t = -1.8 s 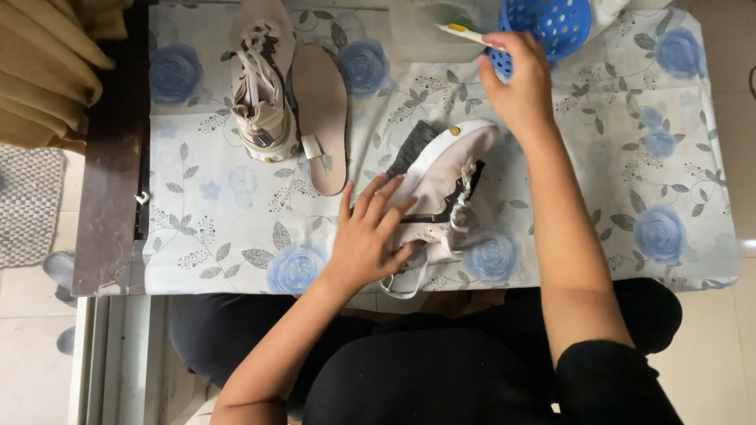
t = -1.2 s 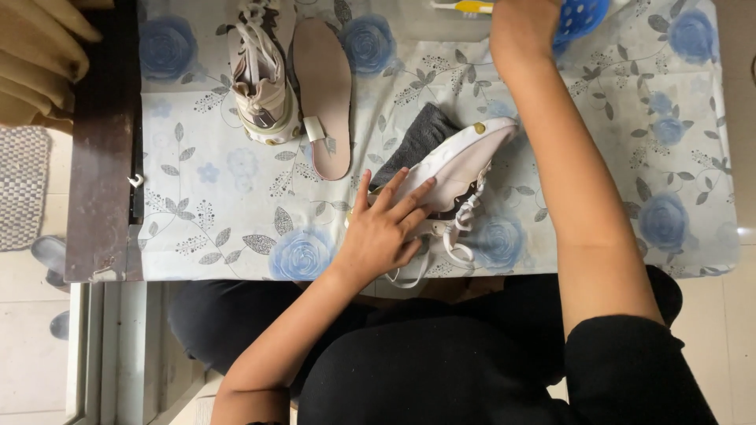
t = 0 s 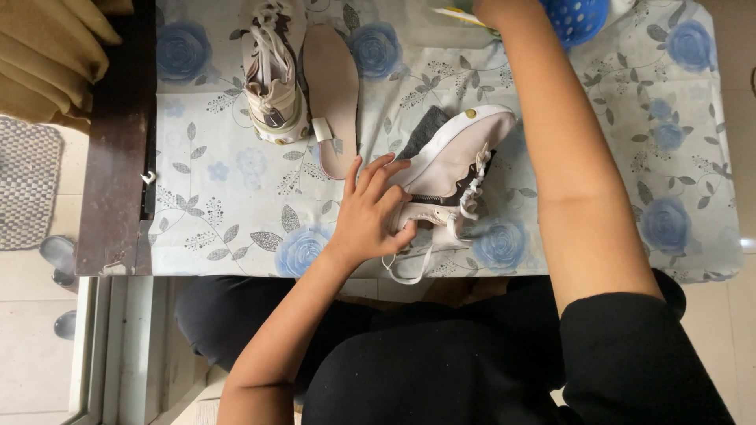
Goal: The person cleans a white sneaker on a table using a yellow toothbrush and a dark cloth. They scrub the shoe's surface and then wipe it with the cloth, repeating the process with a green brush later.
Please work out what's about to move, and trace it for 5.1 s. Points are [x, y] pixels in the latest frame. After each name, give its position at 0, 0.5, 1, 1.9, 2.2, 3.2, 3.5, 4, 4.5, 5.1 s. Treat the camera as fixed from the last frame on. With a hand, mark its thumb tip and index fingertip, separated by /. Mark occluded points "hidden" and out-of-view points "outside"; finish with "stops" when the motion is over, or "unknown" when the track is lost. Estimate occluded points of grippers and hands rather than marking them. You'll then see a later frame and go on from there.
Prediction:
green scrub brush: hidden hidden [488, 20] [528, 14] [516, 21] [509, 25] [511, 16] [509, 100] [472, 197] [451, 217]
left hand: [414, 220]/[405, 203] [415, 220]/[413, 192] [418, 222]/[430, 204] [417, 226]/[414, 209] [416, 227]/[413, 209] [415, 228]/[412, 207] [412, 226]/[411, 205] [406, 225]/[389, 177] stops

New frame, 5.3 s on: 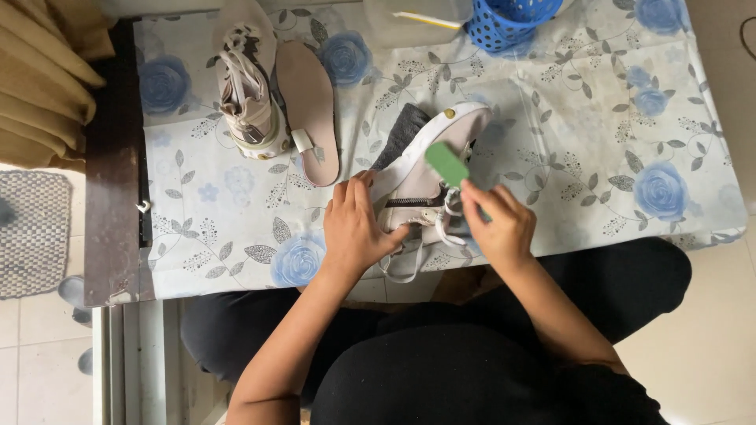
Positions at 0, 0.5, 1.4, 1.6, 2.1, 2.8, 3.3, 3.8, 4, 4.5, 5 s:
green scrub brush: [455, 174] [441, 202] [433, 202] [425, 210] [453, 177] [427, 208] [460, 170] [433, 209] [479, 151] [455, 173] [471, 147]
left hand: [406, 229]/[370, 177] [408, 237]/[373, 186] [406, 243]/[374, 193] [406, 244]/[376, 193] [406, 242]/[374, 191] [406, 242]/[375, 191] [408, 240]/[375, 191] [411, 239]/[376, 188] [410, 238]/[376, 187] [414, 236]/[376, 186] [409, 232]/[372, 180]
right hand: [465, 202]/[458, 194] [458, 217]/[455, 211] [451, 215]/[450, 210] [446, 221]/[440, 216] [463, 203]/[459, 198] [445, 221]/[441, 218] [468, 199]/[462, 192] [458, 210]/[453, 204] [481, 181]/[480, 173] [473, 184]/[473, 177] [478, 171]/[478, 165]

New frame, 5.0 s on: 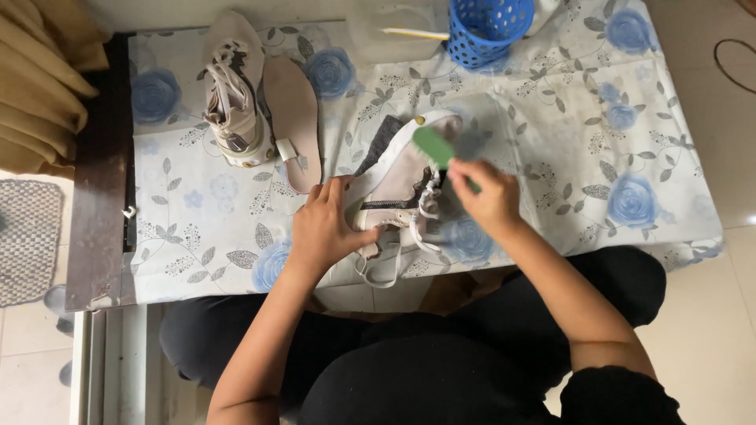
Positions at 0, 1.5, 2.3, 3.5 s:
white and pink sneaker with side zipper: [398, 179] [426, 201] [413, 189] [403, 183]
green scrub brush: [442, 155] [473, 150] [452, 164] [456, 143]
left hand: [383, 235]/[347, 186] [461, 323]/[441, 243] [406, 246]/[383, 164] [396, 228]/[368, 178]
right hand: [450, 177]/[449, 171] [478, 171]/[477, 164] [463, 184]/[461, 175] [462, 165]/[461, 161]

